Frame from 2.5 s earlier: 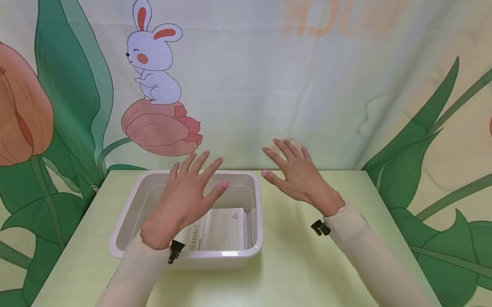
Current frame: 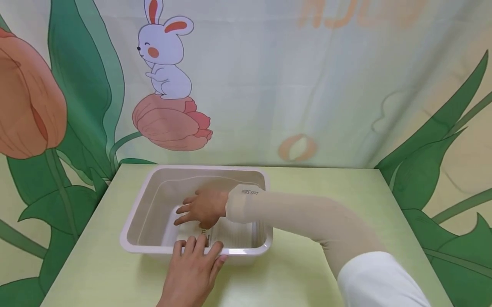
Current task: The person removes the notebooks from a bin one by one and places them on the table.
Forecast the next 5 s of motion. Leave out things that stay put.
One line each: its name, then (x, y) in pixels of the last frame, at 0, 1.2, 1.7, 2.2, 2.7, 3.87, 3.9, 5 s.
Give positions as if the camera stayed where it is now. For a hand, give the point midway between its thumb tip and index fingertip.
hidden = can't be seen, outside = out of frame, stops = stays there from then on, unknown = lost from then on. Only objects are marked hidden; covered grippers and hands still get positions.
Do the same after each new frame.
cream Gambit notebook: (218, 228) (216, 229) (217, 229) (219, 230) (216, 226) (213, 176) (214, 174) (318, 179)
right hand: (189, 218) (194, 222) (195, 223) (191, 222) (190, 215) (198, 145) (200, 142) (304, 148)

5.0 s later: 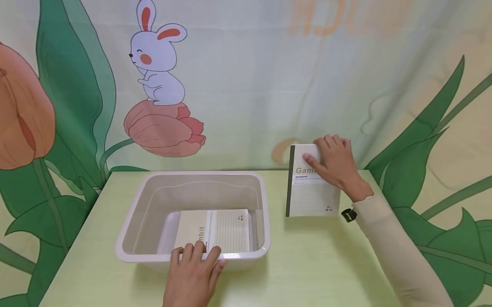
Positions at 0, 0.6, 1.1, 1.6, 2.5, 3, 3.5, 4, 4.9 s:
cream Gambit notebook: (314, 181) (301, 192) (299, 188) (290, 196) stops
right hand: (297, 150) (281, 163) (274, 164) (279, 165) (244, 160) (207, 188) (184, 203) (184, 222) (191, 229)

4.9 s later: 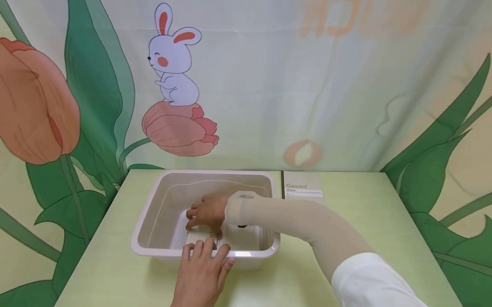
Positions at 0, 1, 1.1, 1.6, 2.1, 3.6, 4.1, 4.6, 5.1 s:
cream Gambit notebook: (224, 233) (225, 235) (224, 235) (224, 231) (214, 214) (328, 173) (358, 198) (358, 201) (353, 195)
right hand: (203, 226) (195, 227) (195, 226) (194, 219) (188, 190) (316, 145) (344, 169) (338, 173) (330, 166)

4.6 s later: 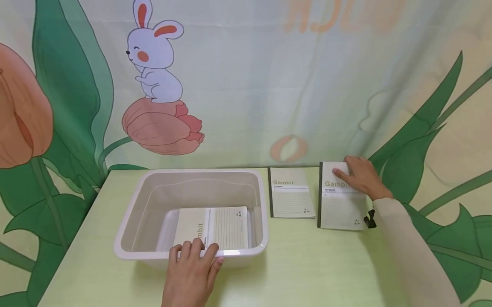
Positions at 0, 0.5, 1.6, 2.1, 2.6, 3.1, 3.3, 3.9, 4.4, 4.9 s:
cream Gambit notebook: (342, 195) (338, 190) (332, 190) stops
right hand: (323, 168) (316, 161) (293, 147) (257, 151) (212, 171) (186, 193) (181, 202) (182, 221) (188, 222) (186, 226)

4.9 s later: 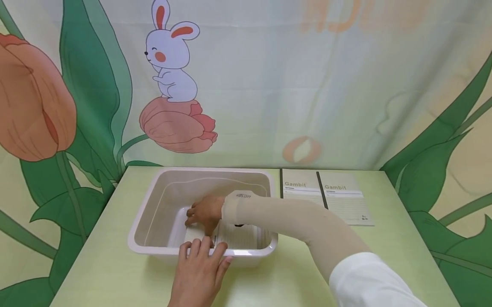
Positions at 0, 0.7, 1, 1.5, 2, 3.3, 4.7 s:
cream Gambit notebook: (221, 231) (222, 232) (223, 232) (223, 230) (223, 228) (214, 203) (342, 172)
right hand: (197, 224) (199, 224) (197, 225) (197, 225) (196, 221) (194, 183) (337, 144)

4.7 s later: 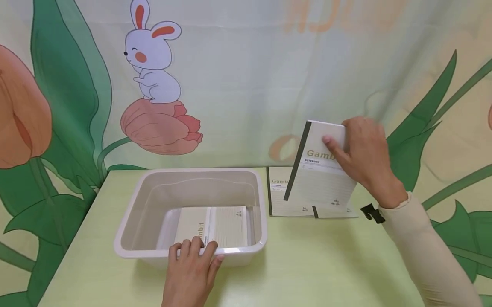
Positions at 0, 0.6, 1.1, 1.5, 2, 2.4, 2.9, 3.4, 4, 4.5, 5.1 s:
cream Gambit notebook: (323, 164) (312, 227) (301, 239) (300, 243) (298, 246) stops
right hand: (317, 138) (295, 192) (280, 202) (278, 205) (278, 187) (263, 176) (224, 178) (189, 191) (183, 213) (187, 221) (184, 220)

